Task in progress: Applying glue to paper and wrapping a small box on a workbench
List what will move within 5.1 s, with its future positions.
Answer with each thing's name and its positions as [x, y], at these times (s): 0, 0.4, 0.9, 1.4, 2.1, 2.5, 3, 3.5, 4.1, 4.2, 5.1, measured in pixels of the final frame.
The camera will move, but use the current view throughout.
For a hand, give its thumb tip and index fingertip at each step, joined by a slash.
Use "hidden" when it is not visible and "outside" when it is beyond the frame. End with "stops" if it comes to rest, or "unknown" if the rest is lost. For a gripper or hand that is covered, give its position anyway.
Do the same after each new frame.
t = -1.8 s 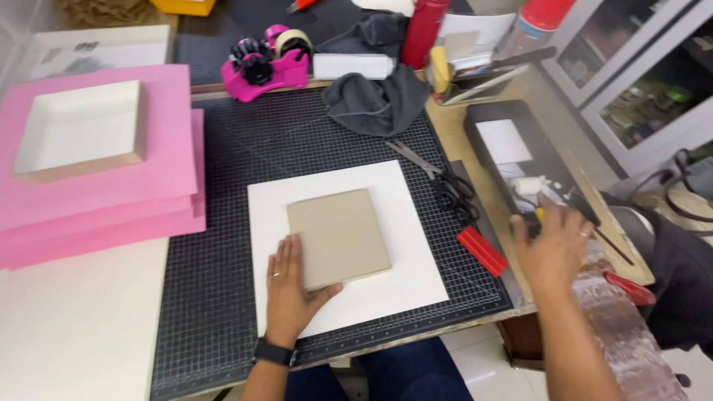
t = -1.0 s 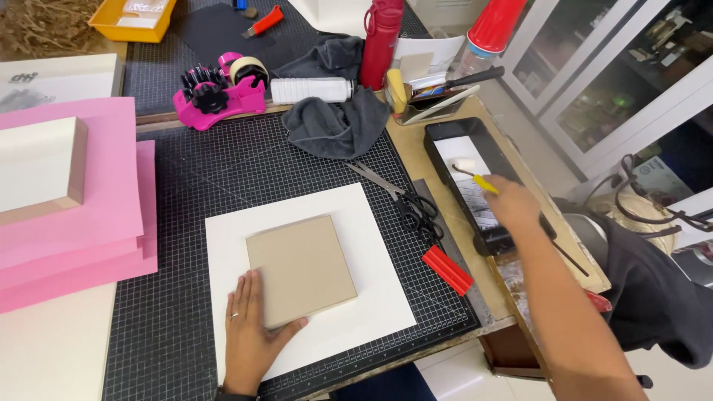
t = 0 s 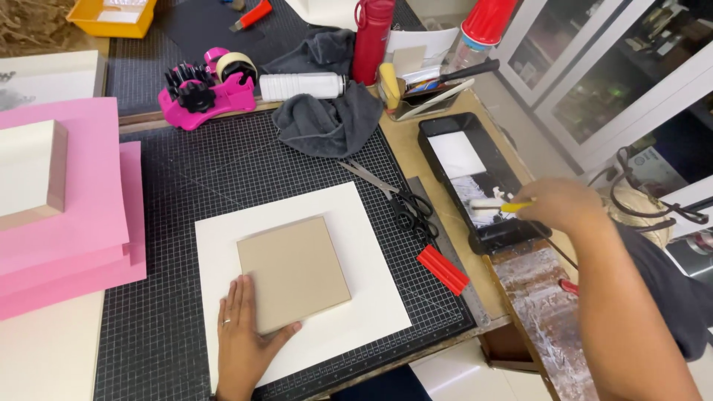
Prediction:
yellow-handled glue roller: [507, 207] [497, 193] [334, 248] [326, 251] [332, 262] [317, 270] [295, 275] [293, 313] [260, 311] [267, 339] [315, 320]
left hand: [299, 327]/[244, 276] [300, 326]/[245, 278] [302, 326]/[239, 281] [299, 330]/[240, 281] [296, 328]/[239, 282] [300, 331]/[239, 282] [296, 334]/[233, 284] [291, 331]/[225, 290] [288, 336]/[210, 292] [288, 337]/[209, 294] [292, 349]/[218, 293]
right hand: [522, 212]/[516, 204] [506, 200]/[505, 190] [348, 267]/[343, 243] [339, 271]/[338, 254] [345, 279]/[343, 262] [329, 286]/[333, 271] [304, 293]/[308, 280] [307, 323]/[309, 315] [275, 327]/[285, 321] [279, 352]/[292, 350] [339, 340]/[324, 312]

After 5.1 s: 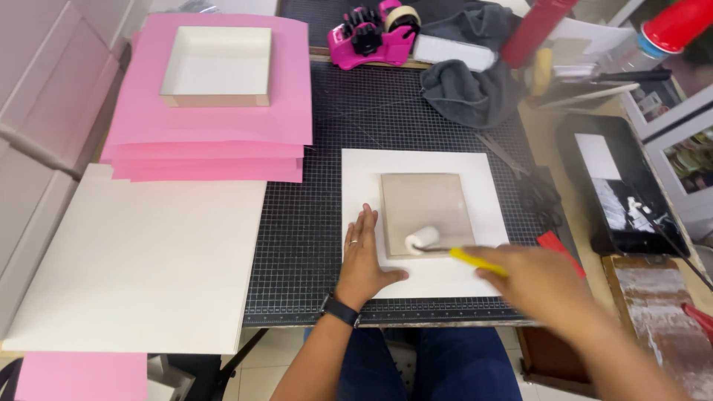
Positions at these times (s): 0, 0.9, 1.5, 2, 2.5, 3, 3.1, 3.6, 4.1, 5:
yellow-handled glue roller: [456, 253] [437, 242] [518, 243] [508, 245] [484, 216] [520, 192] [505, 181] [446, 167] [421, 168] [485, 218]
left hand: [408, 277]/[365, 208] [401, 282]/[369, 205] [403, 281]/[371, 206] [407, 278]/[374, 207] [418, 267]/[371, 203] stops
right hand: [479, 275]/[463, 249] [465, 248]/[446, 240] [552, 252]/[523, 241] [539, 257]/[514, 243] [510, 224]/[492, 215] [546, 202]/[533, 190] [528, 187]/[515, 178] [468, 167]/[452, 156] [444, 171]/[428, 161] [496, 238]/[490, 218]

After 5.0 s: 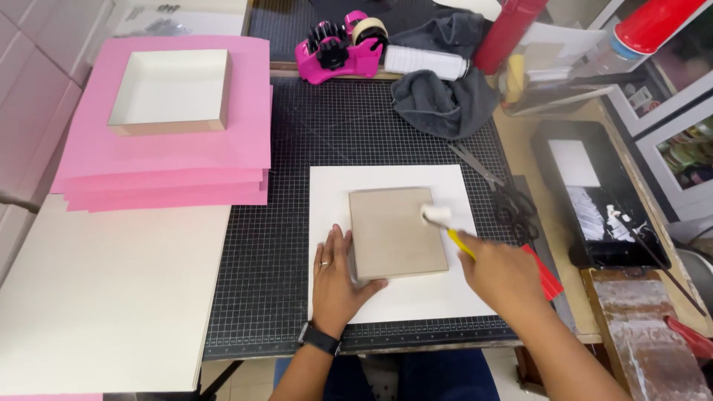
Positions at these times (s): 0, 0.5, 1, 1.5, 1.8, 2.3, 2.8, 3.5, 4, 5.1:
yellow-handled glue roller: [453, 235] [462, 280] [419, 258] [401, 268] [382, 268] [368, 260] [391, 223] [431, 183] [472, 255] [492, 277]
left hand: [387, 283]/[337, 228] [386, 284]/[335, 225] [385, 282]/[334, 224] [386, 281]/[334, 227] [382, 283]/[328, 225] [380, 288]/[327, 225] [379, 286]/[326, 226] [383, 281]/[328, 228] [375, 306]/[330, 227] [375, 295]/[332, 229]
right hand: [464, 256]/[459, 234] [482, 299]/[469, 283] [428, 279]/[426, 270] [414, 284]/[413, 269] [393, 282]/[403, 284] [384, 267]/[395, 272] [419, 232]/[406, 219] [456, 188]/[438, 175] [511, 257]/[474, 252] [505, 308]/[498, 292]

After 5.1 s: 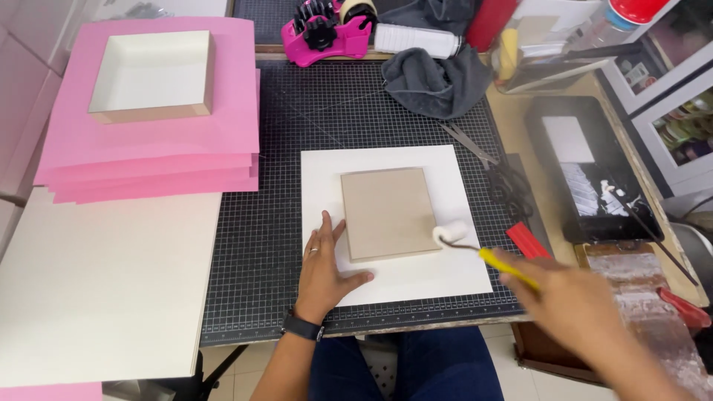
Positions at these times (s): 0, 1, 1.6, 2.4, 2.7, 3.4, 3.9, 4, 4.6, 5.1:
yellow-handled glue roller: [486, 255] [607, 230] stops
left hand: [370, 278]/[325, 213] [368, 283]/[328, 214] [346, 238]/[349, 220] [322, 227]/[332, 206] [337, 229]/[341, 216] [338, 229]/[337, 214] [339, 222]/[334, 211] [337, 206]/[326, 193] [339, 180]/[330, 174] [337, 181]/[329, 176]
right hand: [499, 285]/[492, 270] [599, 239]/[617, 224] [443, 226]/[440, 205] [431, 186]/[439, 200] [423, 202]/[430, 211] [417, 202]/[424, 209] [415, 194]/[423, 203] [414, 178]/[421, 180] [409, 169]/[408, 169] [409, 171]/[408, 169]

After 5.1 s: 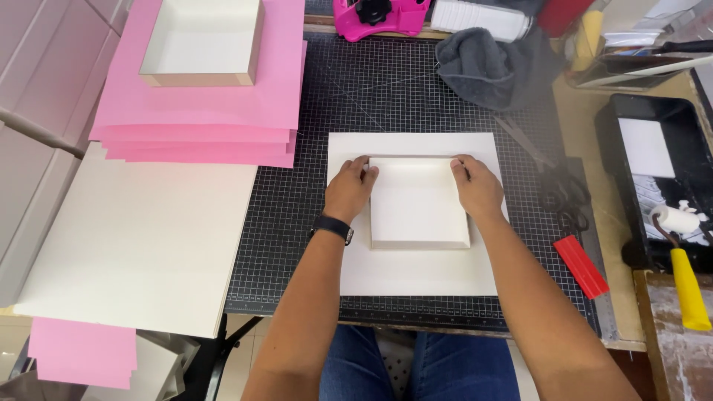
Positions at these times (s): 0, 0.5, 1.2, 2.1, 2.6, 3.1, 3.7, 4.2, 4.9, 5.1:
shallow square cardboard box: [418, 203] [418, 203] [422, 278] [440, 246] hidden hidden hidden hidden hidden hidden
white paper sheet: [418, 212] [418, 212] [425, 284] [387, 216] [436, 238] [421, 242] [425, 245] [427, 246] [431, 241] [432, 241]
red plastic squeegee: [580, 266] [580, 266] [580, 266] [580, 266] [580, 266] [571, 255] [469, 201] [433, 176] [403, 175] [384, 247]
left hand: [375, 166]/[368, 160] [342, 182]/[337, 167] [300, 337]/[325, 333] [325, 336]/[434, 308] [462, 270]/[458, 221] [503, 251]/[492, 213] [430, 257]/[419, 218] [419, 218]/[402, 186] [370, 227]/[360, 202] [370, 227]/[360, 202]
right hand: [454, 163]/[452, 161] [458, 172]/[471, 157] [391, 346]/[401, 335] [426, 356]/[426, 353] [489, 291]/[484, 280] [558, 261]/[582, 250] [475, 210]/[464, 197] [444, 188]/[437, 169] [409, 188]/[409, 162] [400, 257]/[382, 243]

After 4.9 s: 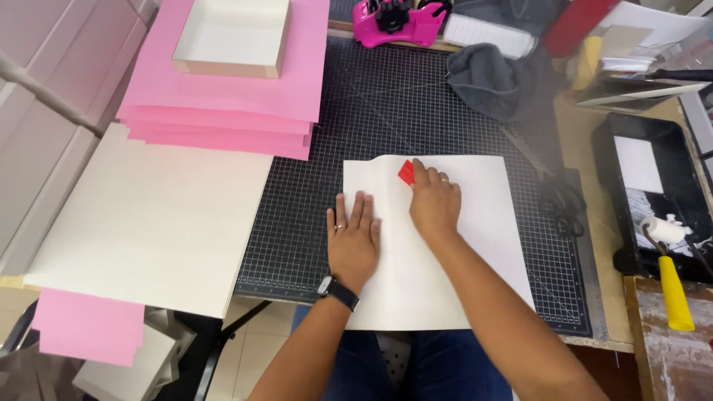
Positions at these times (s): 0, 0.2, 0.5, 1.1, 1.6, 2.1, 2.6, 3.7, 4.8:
red plastic squeegee: [411, 174] [391, 240] [393, 193] [390, 281] [395, 275] [390, 262] [391, 205] [427, 215] [452, 197]
right hand: [416, 187]/[418, 162] [405, 251]/[388, 236] [402, 199]/[391, 188] [406, 283]/[388, 275] [411, 278]/[392, 268] [406, 267]/[389, 259] [403, 211]/[390, 202] [435, 223]/[424, 213] [456, 205]/[449, 196]

